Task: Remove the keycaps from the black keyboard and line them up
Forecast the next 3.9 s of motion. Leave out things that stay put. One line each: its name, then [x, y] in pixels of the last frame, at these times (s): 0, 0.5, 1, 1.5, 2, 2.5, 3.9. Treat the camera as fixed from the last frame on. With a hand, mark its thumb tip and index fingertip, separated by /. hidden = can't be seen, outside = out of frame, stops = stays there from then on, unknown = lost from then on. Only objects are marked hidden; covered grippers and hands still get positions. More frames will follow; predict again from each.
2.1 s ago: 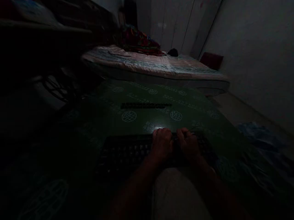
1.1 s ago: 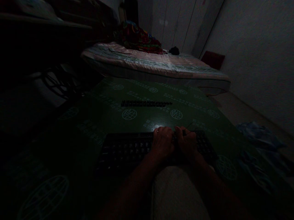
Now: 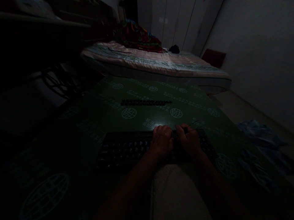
left hand: [171, 140]/[173, 137] [171, 140]/[173, 137] [170, 141]/[172, 138] [170, 141]/[171, 137] [169, 140]/[171, 137] [170, 141]/[171, 137] [178, 148]/[172, 145]
right hand: [178, 127]/[178, 133] [180, 126]/[179, 135] [177, 129]/[179, 137] [179, 128]/[180, 136] [176, 130]/[178, 137] [179, 131]/[181, 140] unknown

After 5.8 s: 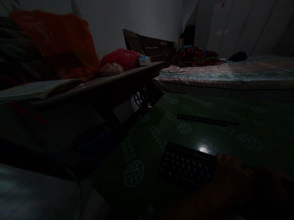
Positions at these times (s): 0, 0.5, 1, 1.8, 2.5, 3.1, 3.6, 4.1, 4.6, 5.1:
wire keycap puller with black handle: hidden outside outside [293, 178] [283, 169] [287, 164] [268, 152] [257, 144] [262, 146] [268, 149]
wide black keycap: hidden hidden [243, 152] [245, 155] [248, 159] [251, 155] [241, 145] [234, 140] [238, 122] [231, 120]
left hand: [261, 187]/[248, 177] [250, 177]/[244, 174] [240, 152]/[242, 160] [244, 149]/[242, 153] [251, 156]/[248, 162] [250, 154]/[249, 156] [239, 147]/[237, 144] [232, 142]/[231, 139] [263, 178]/[259, 174] [261, 187]/[265, 187]

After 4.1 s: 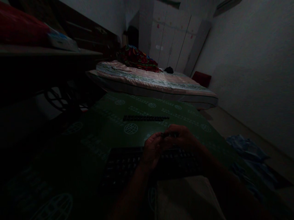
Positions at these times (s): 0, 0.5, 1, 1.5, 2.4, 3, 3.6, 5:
wire keycap puller with black handle: [174, 134] [176, 135] [179, 136] [181, 137] [193, 142] [192, 143] [192, 147] [194, 153]
wide black keycap: [164, 136] [169, 121] [166, 120] [168, 137] [175, 143] [175, 144] [175, 146] [179, 154]
left hand: [163, 137]/[163, 135] [179, 155]/[178, 153] [179, 161]/[180, 160] [168, 141]/[165, 135] [174, 147]/[171, 142] [174, 147]/[172, 142] [174, 147]/[174, 141] [176, 155]/[176, 147]
right hand: [166, 139]/[164, 137] [171, 124]/[170, 124] [168, 123]/[167, 123] [173, 141]/[173, 140] [178, 148]/[178, 145] [178, 149]/[178, 145] [176, 154]/[177, 153] [178, 163]/[177, 150]

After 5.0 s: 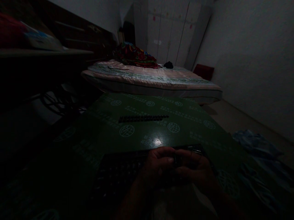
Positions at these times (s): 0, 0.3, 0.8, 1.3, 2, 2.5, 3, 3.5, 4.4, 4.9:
wire keycap puller with black handle: [195, 158] [195, 160] [195, 160] [194, 160] [179, 150] hidden hidden hidden hidden hidden
wide black keycap: [177, 159] [178, 158] [176, 157] [175, 157] [169, 148] [167, 120] [165, 119] stops
left hand: [174, 162]/[174, 152] [175, 162]/[173, 152] [175, 161]/[174, 151] [174, 162]/[173, 152] [170, 153]/[165, 146] [168, 149]/[165, 143] [170, 152]/[167, 147] [171, 153]/[168, 149] stops
right hand: [177, 171]/[175, 155] [178, 169]/[178, 156] [180, 165]/[178, 158] [179, 163]/[178, 158] [175, 155]/[169, 154] [169, 122]/[168, 121] [167, 122]/[165, 119] stops

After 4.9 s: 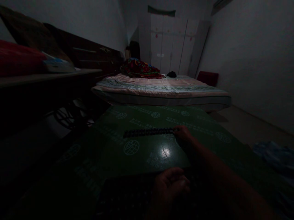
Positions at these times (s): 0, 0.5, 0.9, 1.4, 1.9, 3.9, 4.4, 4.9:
wire keycap puller with black handle: hidden hidden [205, 131] [212, 159] [212, 162] [208, 172] [210, 167] [214, 167]
left hand: [185, 181]/[182, 173] [185, 181]/[182, 173] [175, 168]/[171, 161] [176, 165]/[172, 160] [183, 177]/[181, 169] unknown
right hand: [174, 133]/[172, 130] [175, 131]/[174, 128] [210, 123]/[197, 128] [209, 150]/[205, 152] [211, 156]/[207, 156] [210, 167]/[208, 169] [210, 166]/[208, 167] [209, 168]/[210, 168]

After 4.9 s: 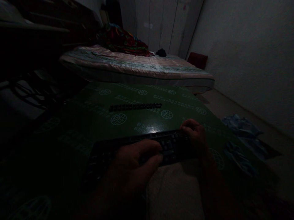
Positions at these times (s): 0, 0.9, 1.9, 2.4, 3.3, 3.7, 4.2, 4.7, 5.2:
wire keycap puller with black handle: [186, 127] [178, 133] [179, 133] [177, 132] [181, 130] [182, 130] [185, 128] [191, 126] [182, 131]
small black keycap: hidden hidden hidden hidden hidden hidden [174, 133] [167, 128] [164, 132]
left hand: [152, 164]/[154, 157] [170, 142]/[171, 139] [170, 144]/[172, 138] [170, 144]/[172, 139] [172, 137]/[173, 136] [173, 139]/[174, 137] [172, 139]/[173, 137] [169, 128]/[169, 129] [165, 133]/[167, 131]
right hand: [183, 128]/[183, 128] [176, 134]/[175, 134] [175, 133]/[174, 135] [174, 133]/[174, 132] [176, 132]/[177, 131] [178, 131]/[179, 130] [179, 130]/[181, 129] [187, 121]/[185, 128] [176, 129]/[172, 126]

